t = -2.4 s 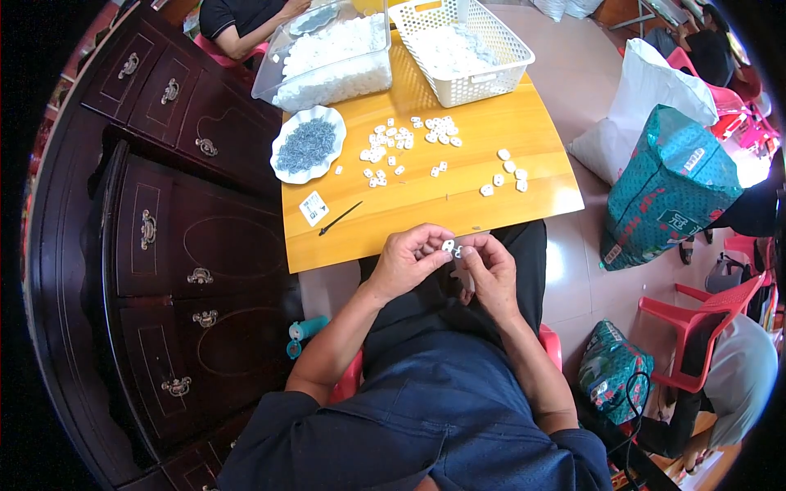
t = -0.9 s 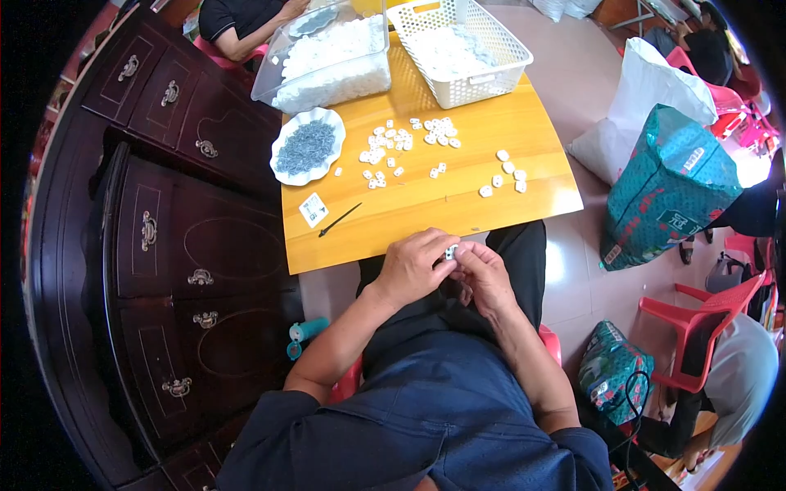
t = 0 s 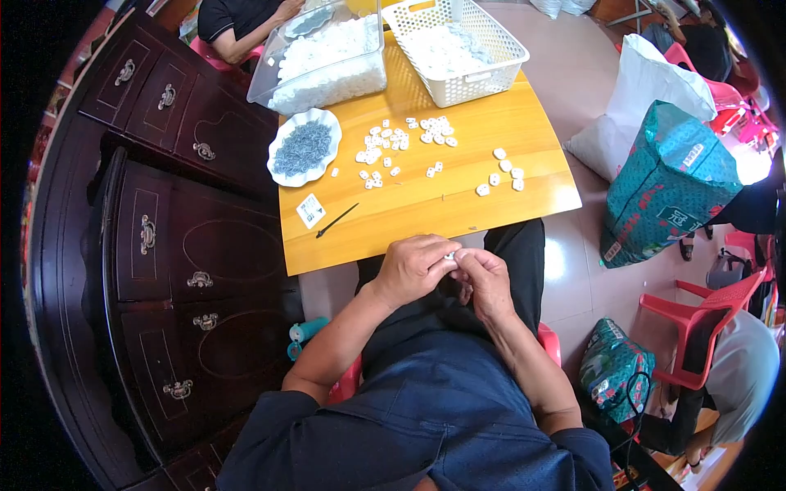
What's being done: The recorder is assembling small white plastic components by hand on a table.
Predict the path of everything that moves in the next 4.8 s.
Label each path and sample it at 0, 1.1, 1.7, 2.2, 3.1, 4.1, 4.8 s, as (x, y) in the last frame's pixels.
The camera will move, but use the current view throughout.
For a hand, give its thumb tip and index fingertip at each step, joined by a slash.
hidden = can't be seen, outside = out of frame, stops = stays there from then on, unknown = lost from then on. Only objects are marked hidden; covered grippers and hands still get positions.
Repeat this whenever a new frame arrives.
white oval plastic shell: (450, 255) (519, 196) (483, 189) (484, 187) hidden (456, 157) (463, 192)
left hand: (454, 265)/(456, 246) (472, 216)/(469, 216) (461, 201)/(456, 201) (462, 197)/(457, 198) (461, 201)/(457, 202) (462, 214)/(459, 213) (423, 197)/(420, 191)
right hand: (460, 253)/(451, 260) (523, 196)/(526, 198) (492, 190)/(487, 181) (490, 187)/(490, 181) (487, 192)/(487, 190) (468, 173)/(470, 162) (468, 187)/(462, 191)

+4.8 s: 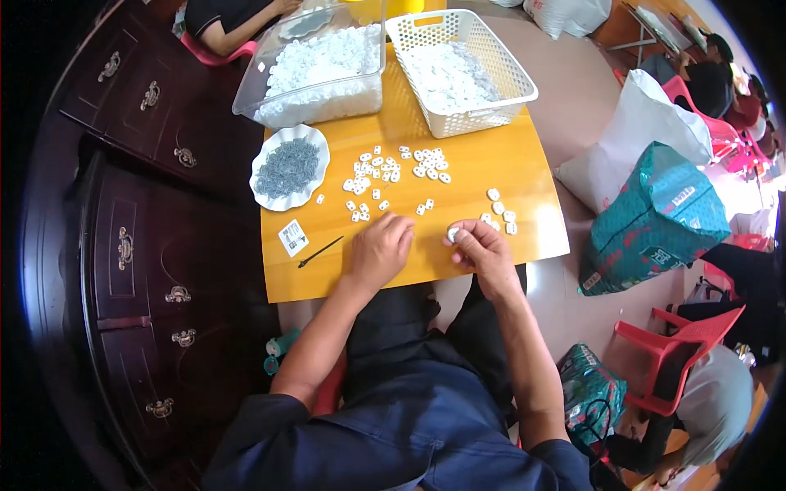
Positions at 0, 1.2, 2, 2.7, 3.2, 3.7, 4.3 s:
white oval plastic shell: (453, 233) (440, 291) (440, 294) (446, 288) (448, 283) (445, 286) (448, 279)
left hand: (411, 233)/(409, 227) (439, 301)/(444, 287) (447, 303)/(447, 291) (448, 298)/(444, 288) (449, 296)/(448, 282) (447, 296)/(446, 285) (445, 289)/(451, 273)
right hand: (459, 230)/(452, 232) (446, 293)/(452, 285) (450, 294)/(456, 288) (454, 288)/(460, 285) (456, 285)/(462, 283) (454, 285)/(460, 283) (463, 280)/(464, 275)

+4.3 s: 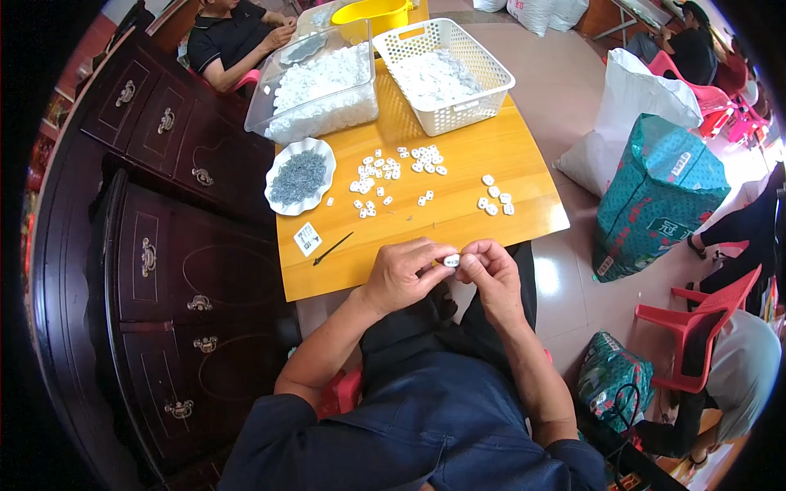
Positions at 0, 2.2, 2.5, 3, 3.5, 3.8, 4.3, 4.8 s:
white oval plastic shell: (451, 260) (508, 220) stops
left hand: (448, 269)/(451, 251) (433, 254)/(430, 248) (428, 254)/(425, 252) (401, 251)/(400, 253) (402, 253)/(400, 254) (403, 252)/(401, 253) (402, 251)/(400, 251) (426, 286)/(427, 287)
right hand: (464, 259)/(465, 255) (443, 247)/(440, 258) (438, 249)/(437, 258) (416, 212)/(419, 210) (438, 189)/(437, 185) (437, 192)/(437, 187) (438, 189)/(449, 181) (444, 194)/(447, 197)

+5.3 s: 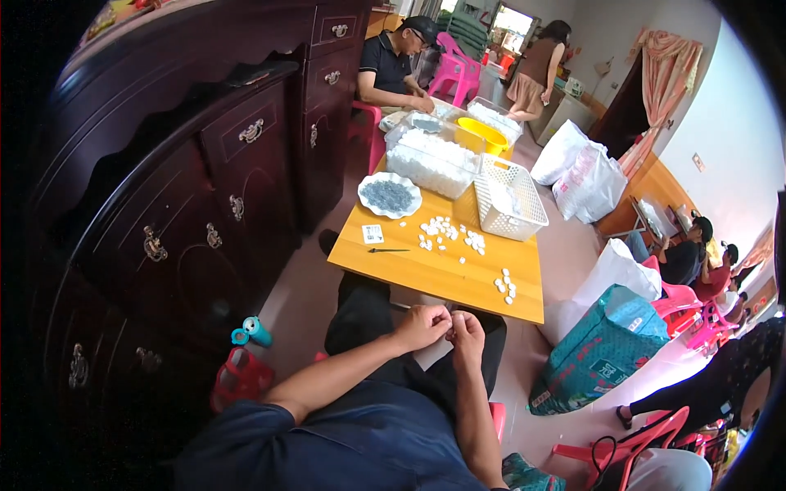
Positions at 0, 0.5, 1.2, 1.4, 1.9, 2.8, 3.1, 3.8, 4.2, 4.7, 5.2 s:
small white plastic insert: (457, 317) hidden hidden hidden (447, 327) (444, 323) (444, 324) (441, 324) (464, 325) stops
bunch of white oval plastic shells: (475, 242) (475, 242) (475, 242) (475, 242) (475, 242) (475, 242) (475, 242) (475, 242) (476, 241) (472, 239) (468, 267)
left hand: (450, 321)/(447, 323) (447, 320)/(444, 318) (445, 322)/(443, 320) (447, 322)/(444, 321) (441, 317)/(439, 316) (439, 319)/(438, 317) (439, 319)/(438, 317) (440, 321)/(440, 319) (475, 261)/(479, 240) (485, 269)/(480, 241) (468, 292)/(475, 269)
right hand: (458, 312)/(452, 315) (453, 318)/(447, 320) (449, 326)/(446, 323) (448, 327)/(445, 322) (447, 328)/(445, 325) (445, 327)/(445, 322) (446, 325)/(446, 323) (444, 326)/(445, 323) (466, 325)/(467, 323) stops

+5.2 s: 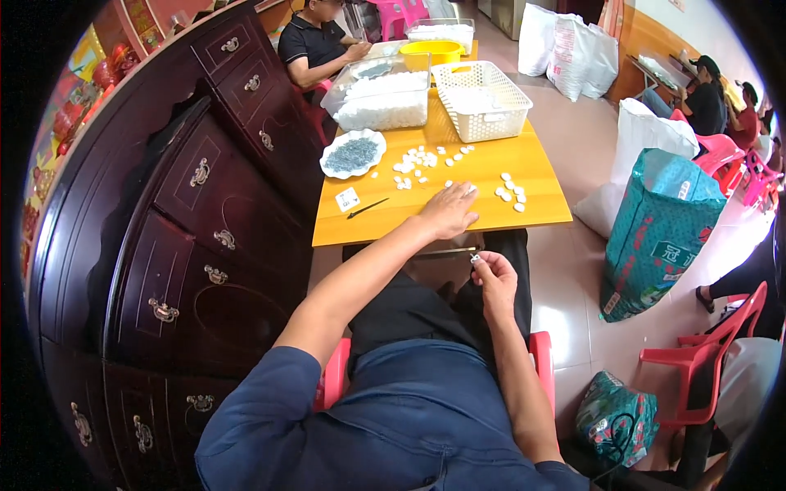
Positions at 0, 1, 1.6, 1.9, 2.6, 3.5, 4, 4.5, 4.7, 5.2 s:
left hand: (474, 216)/(473, 188) (461, 222)/(458, 220) (442, 212)/(440, 209) (430, 225)/(428, 222) (459, 259)/(463, 250) (466, 266)/(468, 263) (473, 297)/(480, 290) (460, 270)/(465, 265) (449, 252)/(453, 244) (450, 257)/(456, 245)

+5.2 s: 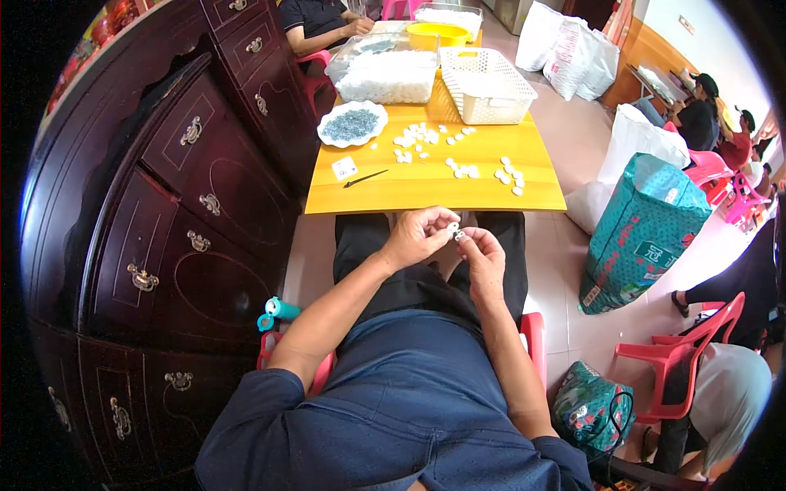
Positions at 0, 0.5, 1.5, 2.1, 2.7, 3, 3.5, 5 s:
left hand: (449, 233)/(456, 221) (452, 233)/(458, 222) (455, 245)/(460, 234) (456, 248)/(458, 233) (457, 247)/(459, 235) (457, 245)/(458, 234) (457, 245)/(458, 234) (447, 174)/(448, 168)
right hand: (462, 237)/(462, 232) (463, 237)/(463, 234) (461, 238)/(455, 239) (465, 238)/(458, 240) (462, 237)/(455, 242) (463, 236)/(454, 240) (464, 236)/(455, 240) (465, 260)/(459, 259)

